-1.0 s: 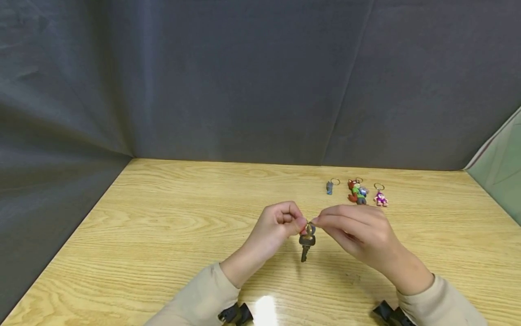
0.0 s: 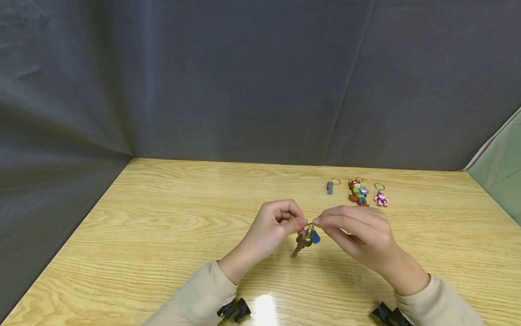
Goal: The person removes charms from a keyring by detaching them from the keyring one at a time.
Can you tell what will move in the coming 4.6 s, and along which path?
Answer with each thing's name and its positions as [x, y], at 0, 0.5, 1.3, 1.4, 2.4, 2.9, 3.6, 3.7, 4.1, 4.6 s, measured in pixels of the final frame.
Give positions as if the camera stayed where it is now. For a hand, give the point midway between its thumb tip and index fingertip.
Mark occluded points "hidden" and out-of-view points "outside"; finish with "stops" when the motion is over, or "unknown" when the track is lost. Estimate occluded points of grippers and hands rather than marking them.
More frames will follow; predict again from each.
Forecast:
brass key on a keyring: [303, 241] [304, 243] [306, 245] [306, 245] [304, 227] [298, 222] [300, 228] [300, 227] [299, 223] [301, 233]
blue and gray elephant charm keychain: [314, 237] [317, 238] hidden hidden [314, 232] [308, 230] [310, 235] [306, 231] [303, 229] [312, 231]
left hand: [312, 224] [312, 226] [312, 226] [312, 226] [313, 216] [308, 212] [311, 215] [309, 213] [310, 211] [315, 218]
right hand: [326, 226] [325, 228] [326, 230] [325, 230] [324, 210] [320, 218] stops

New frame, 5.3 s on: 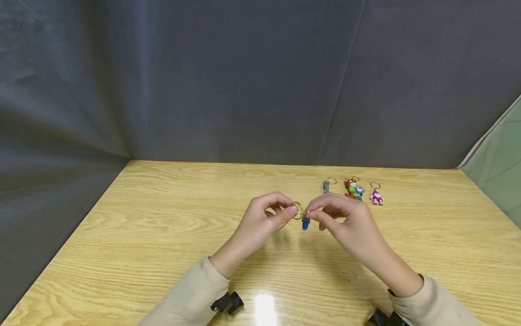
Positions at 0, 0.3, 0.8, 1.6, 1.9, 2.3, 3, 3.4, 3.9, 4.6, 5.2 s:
brass key on a keyring: [291, 216] [297, 233] [293, 228] [298, 233] [298, 233] [297, 234] [297, 227] [301, 230] [305, 235] stops
blue and gray elephant charm keychain: [306, 222] [314, 237] [300, 235] [294, 234] [297, 239] [300, 239] [309, 241] [342, 217] [379, 201] [404, 207] [401, 205]
left hand: [304, 209] [310, 218] [301, 214] [301, 223] [301, 224] [302, 224] [304, 213] [307, 215] stops
right hand: [314, 215] [314, 215] [311, 222] [310, 228] [309, 230] [310, 231] [315, 218] [350, 194] [392, 184] [416, 191] [415, 187]

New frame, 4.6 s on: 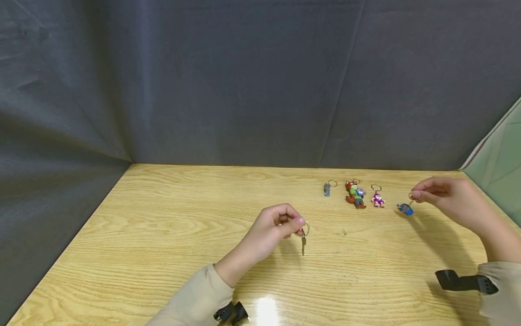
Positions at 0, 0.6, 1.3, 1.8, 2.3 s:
right hand: [417, 193] [416, 189] [411, 186] [404, 184] [389, 189]

